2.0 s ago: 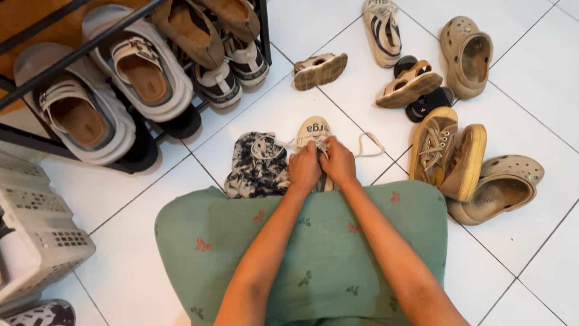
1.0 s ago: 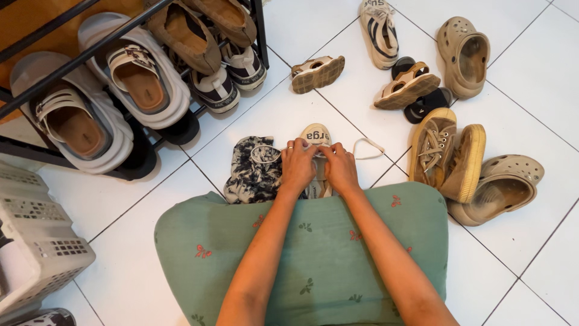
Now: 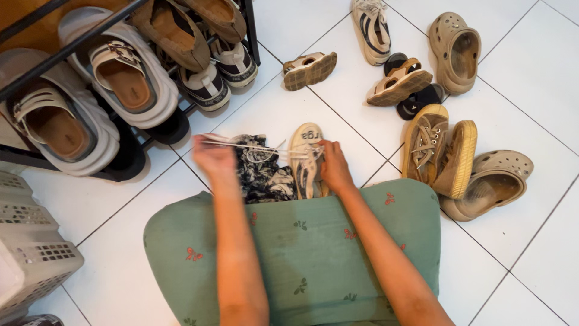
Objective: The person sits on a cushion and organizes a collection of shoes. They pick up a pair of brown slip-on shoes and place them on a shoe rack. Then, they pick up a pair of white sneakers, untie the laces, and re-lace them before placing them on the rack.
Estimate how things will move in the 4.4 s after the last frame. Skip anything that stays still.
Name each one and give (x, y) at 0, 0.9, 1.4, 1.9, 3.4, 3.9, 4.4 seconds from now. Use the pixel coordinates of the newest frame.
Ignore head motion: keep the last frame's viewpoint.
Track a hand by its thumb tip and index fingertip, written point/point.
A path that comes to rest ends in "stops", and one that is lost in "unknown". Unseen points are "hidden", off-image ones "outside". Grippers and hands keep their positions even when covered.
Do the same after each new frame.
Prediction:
white shoelace: (280, 151) (306, 152) (328, 145) (309, 151) (294, 149) (322, 148) (336, 159)
left hand: (194, 135)/(200, 137) (312, 164)/(306, 164) (302, 157)/(294, 151) (303, 157)/(303, 139) (312, 164)/(302, 159) (309, 162)/(304, 163) (310, 159)/(302, 142)
right hand: (328, 164)/(321, 143) (330, 152)/(335, 155) (414, 136)/(413, 136) (312, 155)/(312, 149) (318, 165)/(318, 153) (398, 104)/(384, 117) (383, 114)/(375, 128)

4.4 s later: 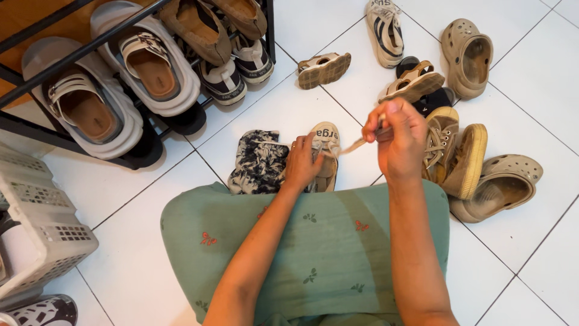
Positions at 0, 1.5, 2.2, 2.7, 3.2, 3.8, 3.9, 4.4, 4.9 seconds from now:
white shoelace: (348, 149) (336, 156) (338, 152) (325, 145) (309, 150) (322, 150) (328, 159) (334, 159) (325, 151)
left hand: (319, 153)/(312, 136) (336, 169)/(317, 168) (315, 143)/(318, 146) (252, 126)/(255, 136) (237, 123)/(235, 137) (201, 107)/(203, 123) (205, 104)/(215, 123) (318, 130)/(318, 121) (319, 145)/(319, 142)
right hand: (396, 105)/(387, 120) (332, 148)/(334, 157) (319, 158)/(327, 146) (321, 165)/(322, 161) (334, 148)/(342, 147) (395, 104)/(388, 107) (420, 95)/(409, 97) (370, 128)/(377, 127) (326, 153)/(334, 155)

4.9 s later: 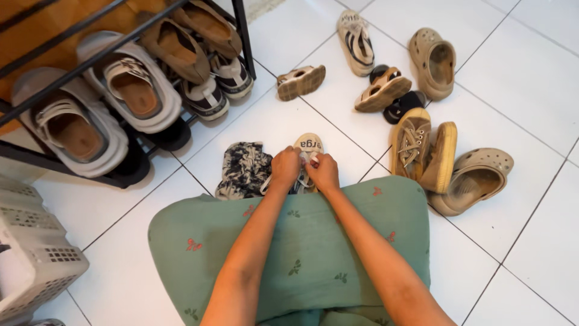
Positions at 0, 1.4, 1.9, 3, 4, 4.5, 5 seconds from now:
white sneaker with black stripes and toe lettering: (308, 161) (317, 203) (317, 203) (317, 203) (309, 167) stops
white shoelace: (305, 161) (321, 187) (333, 175) (332, 167) (300, 164) stops
left hand: (299, 156)/(298, 153) (303, 93)/(293, 62) (348, 88)/(307, 27) (338, 99)/(342, 97) (310, 172)/(303, 163) (306, 169)/(304, 161) (302, 165)/(299, 165)
right hand: (306, 163)/(314, 164) (382, 108)/(369, 104) (372, 99)/(358, 90) (357, 119)/(349, 118) (318, 166)/(319, 162) (312, 165)/(314, 164) (309, 167)/(309, 164)

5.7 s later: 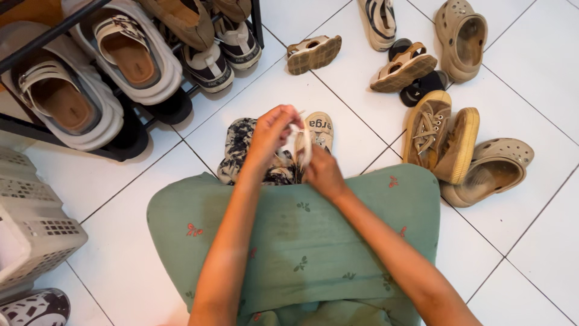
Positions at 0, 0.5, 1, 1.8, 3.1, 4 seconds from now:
white shoelace: (302, 140) (297, 166) (298, 147) (316, 139) (313, 139) (342, 149)
left hand: (290, 113)/(296, 124) (308, 145)/(304, 150) (282, 145)/(279, 146) (311, 139)/(310, 135) (315, 146)/(309, 129) (310, 147)/(305, 142)
right hand: (303, 161)/(300, 154) (277, 211)/(273, 205) (333, 145)/(333, 134) (327, 148)/(326, 141) (331, 131)/(330, 133) (461, 80)/(457, 92)

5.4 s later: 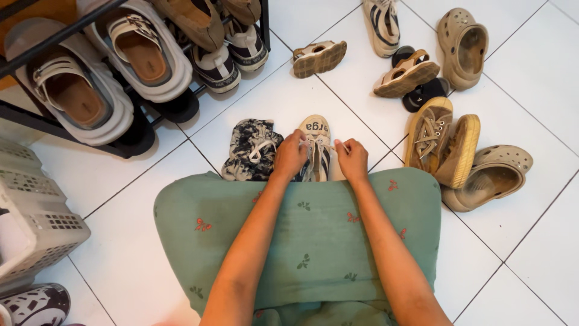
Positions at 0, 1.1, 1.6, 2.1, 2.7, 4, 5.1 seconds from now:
white shoelace: (311, 145) (311, 151) (310, 148) (288, 149) (294, 157) (297, 137) (313, 146)
left hand: (306, 144)/(305, 142) (305, 149)/(304, 148) (292, 134)/(289, 133) (184, 135)/(188, 134) (291, 172)/(292, 171) (257, 53)/(264, 72) (313, 144)/(310, 142)
right hand: (339, 143)/(342, 151) (316, 150)/(317, 147) (323, 154)/(323, 145) (343, 144)/(344, 141) (322, 144)/(323, 142) (322, 151)/(324, 149) (326, 149)/(324, 149)

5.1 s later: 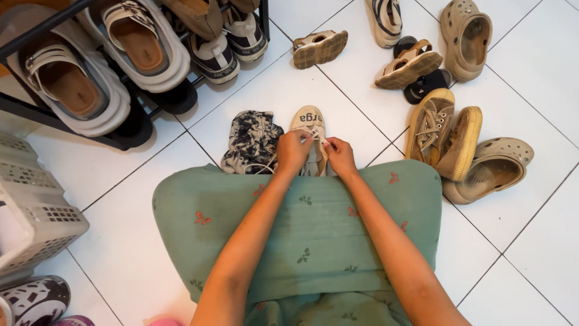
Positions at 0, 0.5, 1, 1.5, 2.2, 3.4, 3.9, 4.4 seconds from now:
white shoelace: (312, 140) (312, 139) (312, 140) (314, 143) (327, 144) (308, 141) (310, 143) (304, 141)
left hand: (313, 138)/(310, 136) (312, 137)/(310, 137) (312, 138)/(310, 138) (315, 141)/(313, 139) (309, 157)/(290, 133) (300, 146)/(300, 144) (301, 144)/(303, 146) (279, 121)/(279, 124)
right hand: (325, 143)/(323, 143) (326, 144)/(323, 143) (325, 143)/(322, 142) (324, 141)/(322, 141) (413, 104)/(410, 106) (317, 141)/(317, 140) (318, 146)/(317, 144) (319, 153)/(325, 134)

